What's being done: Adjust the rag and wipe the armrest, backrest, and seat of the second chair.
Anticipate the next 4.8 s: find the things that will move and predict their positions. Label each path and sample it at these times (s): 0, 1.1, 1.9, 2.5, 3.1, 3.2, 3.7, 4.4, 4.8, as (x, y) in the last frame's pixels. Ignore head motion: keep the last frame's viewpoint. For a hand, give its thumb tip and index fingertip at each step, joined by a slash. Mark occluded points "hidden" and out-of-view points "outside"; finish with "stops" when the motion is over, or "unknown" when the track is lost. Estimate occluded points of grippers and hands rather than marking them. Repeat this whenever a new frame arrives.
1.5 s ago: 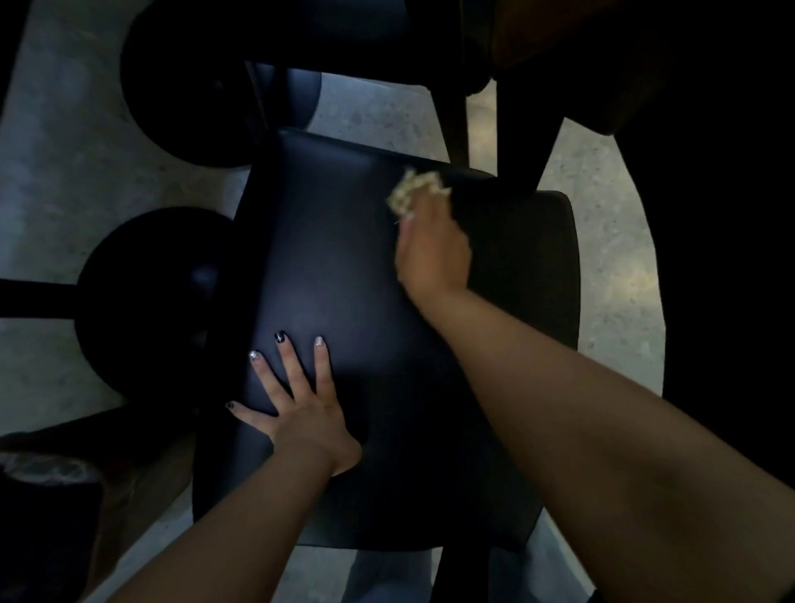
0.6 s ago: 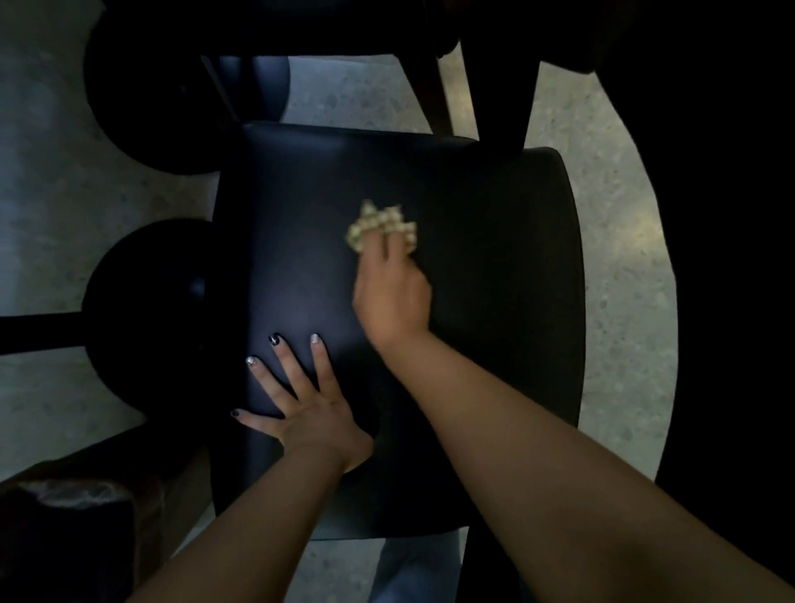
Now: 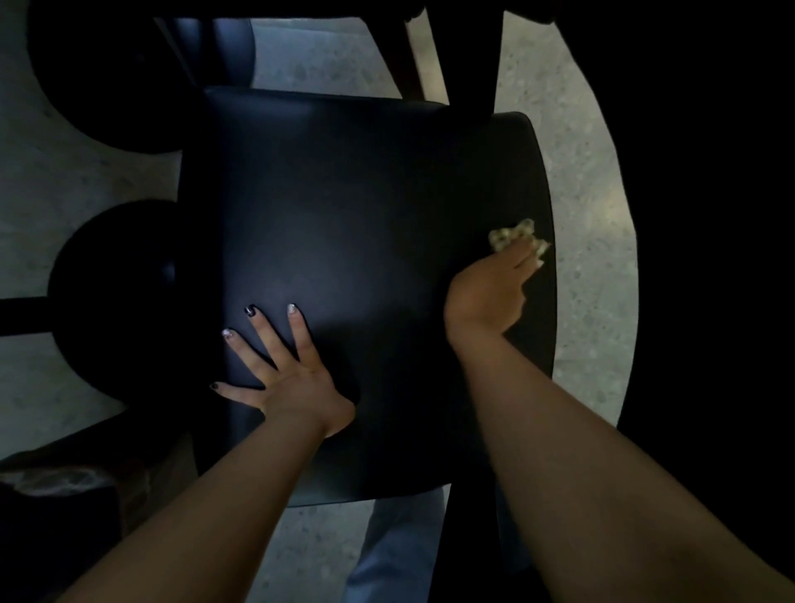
checkered rag: (517, 240) (405, 356) (482, 203) (368, 71) (417, 129) (415, 120) (178, 83) (175, 102) (170, 230)
left hand: (353, 401)/(272, 310) (356, 402)/(271, 310) (290, 370)/(243, 301) (251, 267)/(211, 200) (243, 259)/(206, 201) (244, 259)/(207, 201) (250, 260)/(212, 201) (316, 387)/(239, 345) (316, 398)/(242, 345)
right hand: (493, 261)/(521, 242) (397, 392)/(395, 363) (470, 234)/(494, 197) (383, 93)/(380, 67) (390, 91)/(402, 106) (383, 89)/(397, 101) (188, 83)/(195, 86) (173, 101)/(178, 93) (169, 236)/(165, 222)

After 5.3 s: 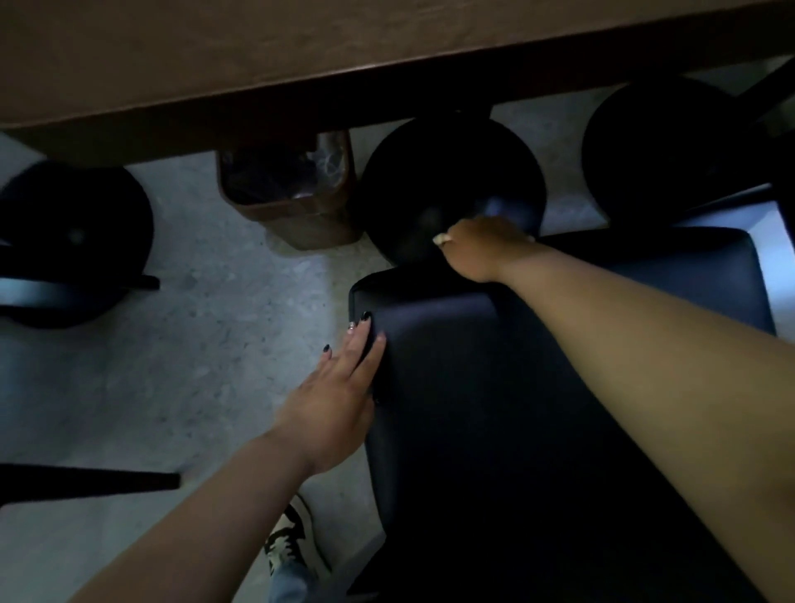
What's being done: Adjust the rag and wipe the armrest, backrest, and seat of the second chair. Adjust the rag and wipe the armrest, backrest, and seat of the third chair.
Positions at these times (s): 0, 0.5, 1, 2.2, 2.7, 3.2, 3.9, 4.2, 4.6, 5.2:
checkered rag: (442, 240) (344, 280) (379, 406) (435, 345) (759, 448) (486, 431) (550, 295) (475, 348) (320, 450) hidden
left hand: (372, 390)/(378, 325) (317, 438)/(295, 379) (285, 504)/(267, 451) (375, 391)/(346, 320) (425, 441)/(425, 319) (413, 435)/(422, 314) (395, 391)/(383, 304) (350, 360)/(365, 312) (237, 497)/(259, 431) unknown
right hand: (442, 239)/(454, 240) (356, 287)/(359, 274) (363, 479)/(370, 466) (425, 373)/(407, 330) (738, 483)/(788, 445) (487, 463)/(503, 393) (529, 307)/(536, 251) (465, 381)/(447, 321) (348, 471)/(349, 427) unknown

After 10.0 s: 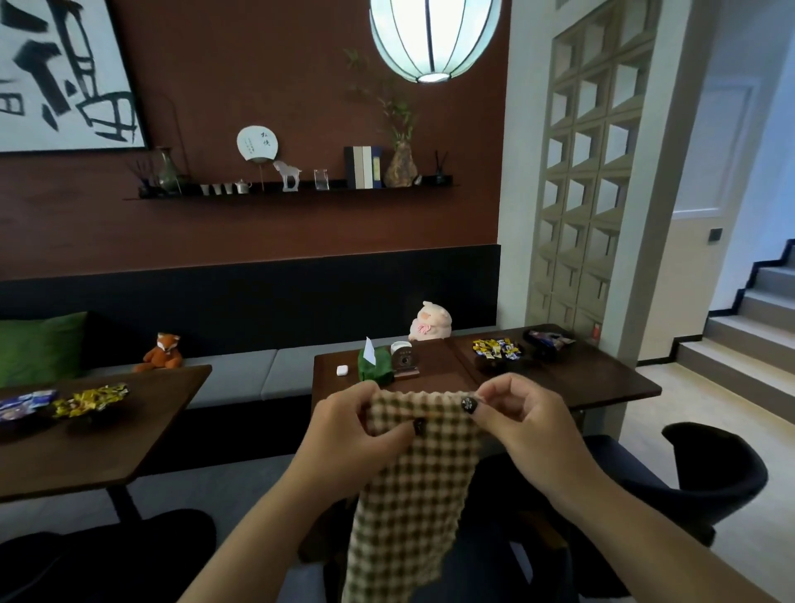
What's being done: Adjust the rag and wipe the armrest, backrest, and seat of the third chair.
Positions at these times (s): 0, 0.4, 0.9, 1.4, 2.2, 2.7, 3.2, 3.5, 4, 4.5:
checkered rag: (410, 485) (410, 448) (403, 457) (384, 522) (442, 518) (502, 345) (533, 274) (503, 436) outside outside
left hand: (415, 425)/(392, 425) (412, 401)/(378, 380) (393, 456)/(394, 441) (380, 474)/(375, 469) (412, 491)/(385, 443) (465, 316)/(458, 297) (490, 243)/(488, 239) (448, 392)/(450, 399) (458, 586)/(441, 585) outside
right hand: (466, 406)/(471, 404) (455, 369)/(458, 364) (410, 361)/(416, 357) (407, 480)/(407, 468) (466, 481)/(455, 440) (539, 321)/(539, 306) (568, 241)/(571, 232) (521, 398)/(522, 392) (494, 584)/(492, 576) (497, 597)/(493, 594)

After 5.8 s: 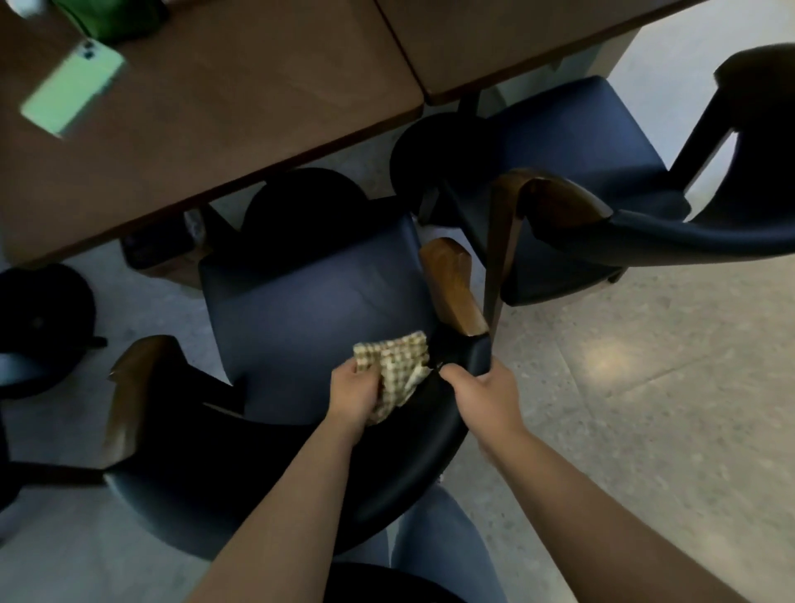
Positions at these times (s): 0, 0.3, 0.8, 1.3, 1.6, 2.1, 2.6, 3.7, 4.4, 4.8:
checkered rag: (393, 369) (407, 354) (418, 359) (409, 313) (414, 326) (404, 323) (268, 425) outside outside outside
black chair with wooden armrests: (323, 336) (316, 325) (319, 314) (315, 301) (317, 306) (318, 309) (295, 296) stops
left hand: (377, 367)/(382, 367) (377, 381)/(394, 309) (451, 444)/(435, 363) (444, 388)/(431, 341) (453, 404)/(437, 351) (390, 355)/(398, 347) (198, 419)/(218, 410) outside outside outside
right hand: (444, 366)/(449, 356) (439, 349)/(447, 342) (442, 330)/(447, 320) (434, 284)/(439, 279) (439, 298)/(442, 294) (451, 304)/(451, 306) (249, 348)/(272, 298) outside outside outside

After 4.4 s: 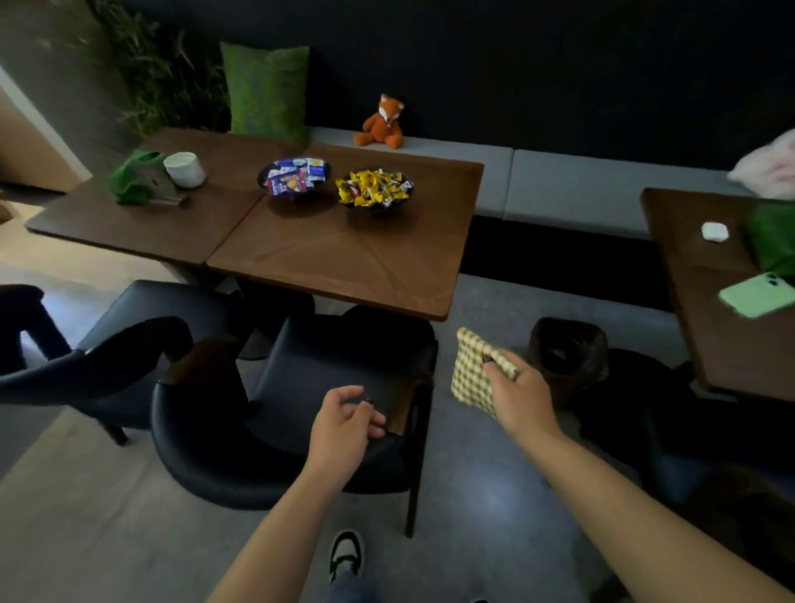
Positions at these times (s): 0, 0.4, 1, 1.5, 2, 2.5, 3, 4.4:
checkered rag: (478, 372) (390, 409) (393, 397) (416, 369) (425, 370) (432, 392) (423, 410) (378, 417)
left hand: (364, 402)/(364, 390) (351, 406)/(356, 399) (371, 428)/(372, 436) (375, 413)/(381, 419) (402, 378)/(411, 385) (414, 380)/(422, 389) (415, 380)/(424, 391) (296, 462)/(303, 467)
right hand: (487, 360)/(481, 348) (384, 428)/(390, 394) (375, 417)/(386, 424) (379, 391)/(401, 393) (426, 371)/(419, 380) (436, 390)/(418, 388) (415, 401)/(398, 396) (371, 420)/(380, 430)

